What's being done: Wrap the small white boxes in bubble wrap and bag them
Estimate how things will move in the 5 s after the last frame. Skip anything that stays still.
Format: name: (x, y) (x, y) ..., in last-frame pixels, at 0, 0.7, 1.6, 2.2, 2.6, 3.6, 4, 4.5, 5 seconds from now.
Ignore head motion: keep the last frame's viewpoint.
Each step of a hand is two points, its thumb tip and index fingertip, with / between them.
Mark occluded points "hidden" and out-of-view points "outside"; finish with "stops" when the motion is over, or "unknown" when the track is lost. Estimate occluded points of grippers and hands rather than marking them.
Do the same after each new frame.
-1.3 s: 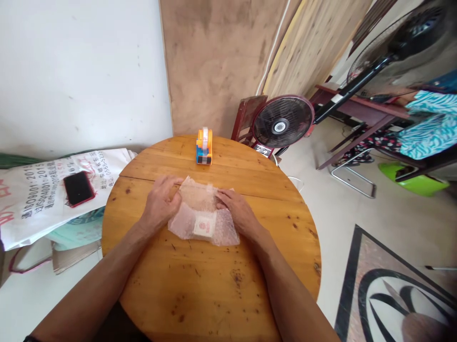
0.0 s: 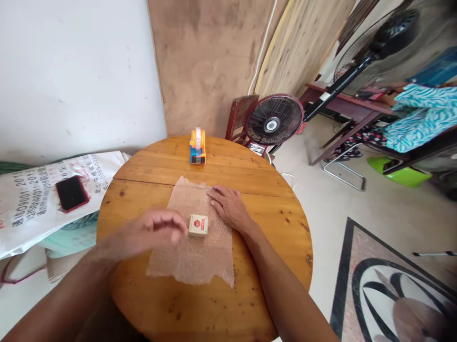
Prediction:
sheet of pinkish translucent bubble wrap: (196, 233) (195, 231) (197, 231) (194, 232) (185, 230) (197, 223) (197, 219) stops
small white box with red logo: (199, 225) (199, 225) (215, 218) (254, 218) stops
left hand: (184, 243)/(186, 243) (181, 216)/(197, 188) (200, 241)/(209, 208) (206, 253)/(210, 219) (206, 237)/(214, 213) (200, 238)/(207, 215) (195, 216)/(197, 199) (194, 216)/(192, 199) (197, 233)/(200, 206)
right hand: (212, 201)/(207, 194) (214, 199)/(210, 190) (220, 226)/(213, 210) (250, 227)/(246, 211) (178, 233)/(186, 208) (212, 209)/(213, 195) (213, 205)/(216, 193) (212, 204)/(220, 190) (214, 203)/(223, 190)

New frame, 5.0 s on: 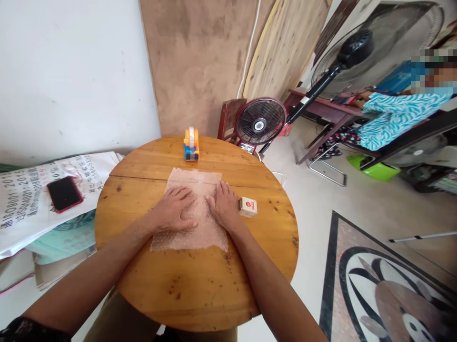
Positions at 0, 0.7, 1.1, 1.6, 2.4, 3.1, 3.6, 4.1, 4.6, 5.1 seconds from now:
sheet of pinkish translucent bubble wrap: (193, 210) (189, 212) (186, 206) (191, 208) (190, 210) (190, 209) (191, 209) (195, 197) stops
small white box with red logo: (248, 206) (247, 207) (182, 248) (199, 202) (193, 207) (194, 209) (195, 213) stops
left hand: (194, 223)/(196, 199) (193, 223)/(196, 200) (192, 217)/(195, 202) (193, 223)/(196, 196) (178, 211)/(190, 192) (179, 212)/(191, 190) (185, 263)/(194, 227) (186, 211)/(187, 212) (192, 201)/(191, 202) (192, 207)/(191, 205)
right hand: (209, 196)/(217, 184) (249, 214)/(249, 200) (194, 260)/(189, 230) (201, 212)/(205, 201) (197, 215)/(196, 198) (198, 216)/(195, 199) (205, 199)/(200, 187) (214, 191)/(206, 181) (204, 201)/(204, 191) (207, 203)/(209, 201)

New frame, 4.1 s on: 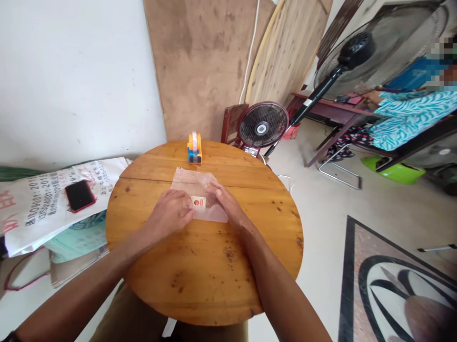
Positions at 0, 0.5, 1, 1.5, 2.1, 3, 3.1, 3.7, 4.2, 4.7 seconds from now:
left hand: (189, 209)/(190, 211) (195, 200)/(194, 201) (194, 206)/(193, 204) (191, 208)/(198, 204) (197, 207)/(197, 207) (196, 206)/(196, 206) (197, 206)/(196, 206) (181, 206)/(180, 208) (178, 203)/(169, 198) (180, 210)/(169, 212)
right hand: (216, 190)/(208, 181) (206, 200)/(207, 192) (208, 202)/(211, 200) (209, 203)/(210, 204) (205, 204)/(206, 204) (203, 208)/(198, 209) (199, 211)/(197, 211) (198, 215)/(194, 210) (198, 214)/(194, 210) (197, 214)/(192, 208)

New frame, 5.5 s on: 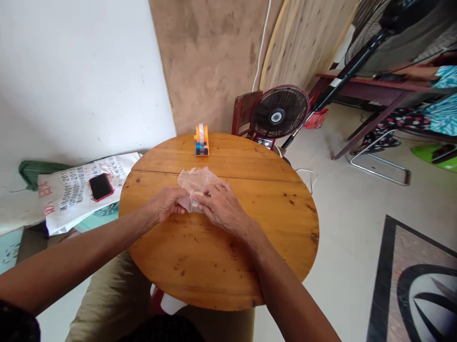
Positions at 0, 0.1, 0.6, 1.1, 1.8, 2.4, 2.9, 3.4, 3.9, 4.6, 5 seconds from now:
sheet of pinkish translucent bubble wrap: (198, 189) (197, 189) (197, 188) (199, 188) (203, 189) (204, 189) (211, 195) (217, 197) (217, 195) stops
left hand: (190, 194)/(189, 195) (190, 191)/(189, 195) (195, 192)/(194, 188) (202, 190)/(199, 189) (202, 198)/(204, 198) (205, 198)/(206, 196) (206, 197)/(207, 190) (206, 197)/(208, 186) (205, 196)/(206, 190) (206, 197)/(207, 195) (205, 197)/(206, 197)
right hand: (201, 205)/(195, 201) (200, 206)/(194, 201) (200, 205)/(192, 199) (201, 205)/(196, 189) (205, 206)/(198, 178) (213, 201)/(202, 183) (217, 190)/(209, 179) (202, 179)/(208, 184) (212, 175)/(212, 177) (206, 172)/(203, 163) (204, 170)/(203, 170)

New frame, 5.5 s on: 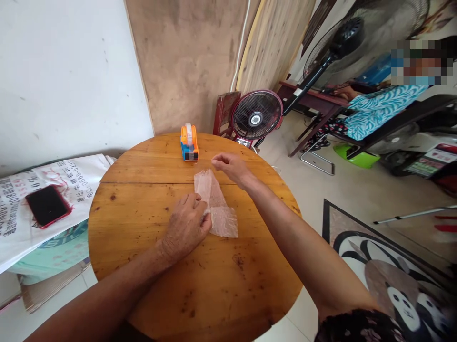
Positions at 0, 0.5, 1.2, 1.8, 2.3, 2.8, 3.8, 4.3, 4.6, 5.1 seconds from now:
left hand: (204, 211)/(206, 211) (203, 212)/(204, 201) (205, 213)/(206, 190) (205, 213)/(208, 196) (205, 212)/(208, 199) (205, 212)/(207, 199) (205, 212)/(205, 199) (204, 211)/(205, 197) (204, 211)/(204, 196) (205, 211)/(206, 199)
right hand: (212, 162)/(213, 165) (217, 197)/(218, 206) (197, 179)/(201, 186) (201, 179)/(200, 178) (206, 183)/(203, 176) (205, 180)/(202, 169) (199, 169)/(202, 173) (205, 186)/(204, 189) (207, 184)/(201, 182) (226, 201)/(228, 183)

